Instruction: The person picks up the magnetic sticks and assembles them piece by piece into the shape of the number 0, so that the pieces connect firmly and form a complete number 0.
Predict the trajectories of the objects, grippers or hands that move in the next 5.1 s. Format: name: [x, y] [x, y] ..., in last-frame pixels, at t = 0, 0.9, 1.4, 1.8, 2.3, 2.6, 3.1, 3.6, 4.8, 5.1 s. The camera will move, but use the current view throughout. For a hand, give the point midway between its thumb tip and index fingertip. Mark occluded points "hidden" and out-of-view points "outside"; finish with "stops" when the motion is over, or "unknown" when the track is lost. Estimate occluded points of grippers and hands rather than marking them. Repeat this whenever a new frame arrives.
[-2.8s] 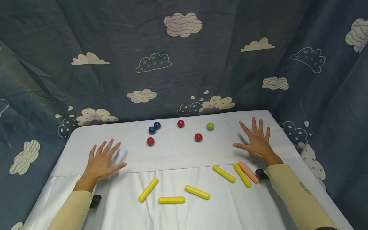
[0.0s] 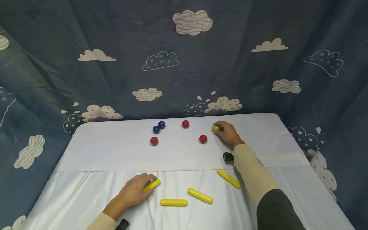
green magnetic ball: [216, 128] [216, 128] [217, 128] [217, 129] [217, 129] [217, 130] [217, 129] [214, 129] [204, 131] [204, 131]
yellow magnetic stick: [151, 187] [166, 163] [175, 145] [180, 139] [185, 135] [188, 133] [189, 131] [190, 131] stops
left hand: [161, 184] [175, 161] [183, 145] [188, 139] [193, 135] [195, 133] [196, 131] [197, 132] [200, 132] [196, 131]
right hand: [219, 129] [220, 129] [220, 129] [220, 129] [221, 129] [220, 129] [220, 129] [217, 128] [208, 130] [207, 130]

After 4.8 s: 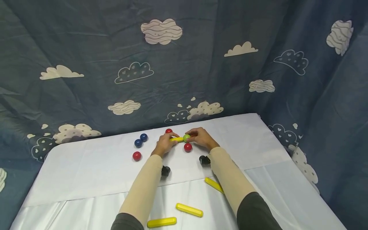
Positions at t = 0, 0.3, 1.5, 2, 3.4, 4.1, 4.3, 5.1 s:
red magnetic ball: [137, 156] [137, 156] [137, 154] [152, 150] [160, 144] stops
left hand: [183, 140] [179, 139] [146, 154] [160, 149] [167, 142] [162, 160] [162, 169] [171, 219]

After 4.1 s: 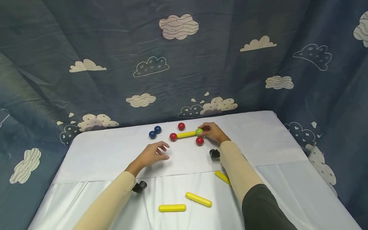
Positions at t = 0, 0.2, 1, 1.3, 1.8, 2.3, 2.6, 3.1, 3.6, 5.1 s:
yellow magnetic stick: [173, 208] [173, 208] [173, 207] [172, 206] [173, 194] [169, 169] [169, 160] [171, 153] [172, 150] [173, 149]
left hand: [175, 152] [175, 160] [182, 207] [180, 206] [182, 192] [176, 165] [175, 156] [177, 149] [177, 146] [159, 135]

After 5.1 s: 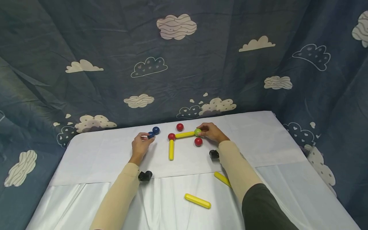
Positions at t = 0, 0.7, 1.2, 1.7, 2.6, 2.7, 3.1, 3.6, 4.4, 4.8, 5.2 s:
blue magnetic ball: [151, 135] [151, 135] [150, 137] [153, 153] [167, 164] [168, 163] [170, 162] stops
left hand: [157, 136] [157, 135] [156, 136] [160, 151] [174, 163] [175, 162] [177, 162] [178, 161] [178, 162] [188, 175] [206, 201]

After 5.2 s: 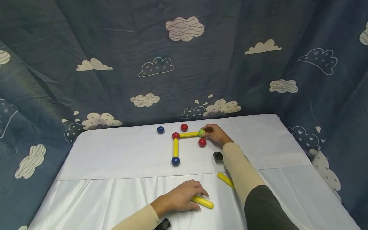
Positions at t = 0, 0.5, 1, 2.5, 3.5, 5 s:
yellow magnetic stick: [201, 201] [201, 201] [191, 192] [172, 179] stops
left hand: [209, 201] [210, 202] [199, 192] [179, 172] [180, 171] [165, 129]

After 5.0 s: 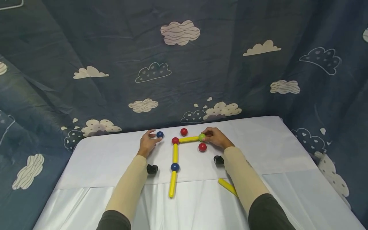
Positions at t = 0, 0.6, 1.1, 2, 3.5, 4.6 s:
blue magnetic ball: [160, 135] [160, 135] [157, 140] [158, 167] [165, 203] [175, 203]
left hand: [164, 134] [167, 133] [165, 139] [167, 167] [175, 203] [184, 202]

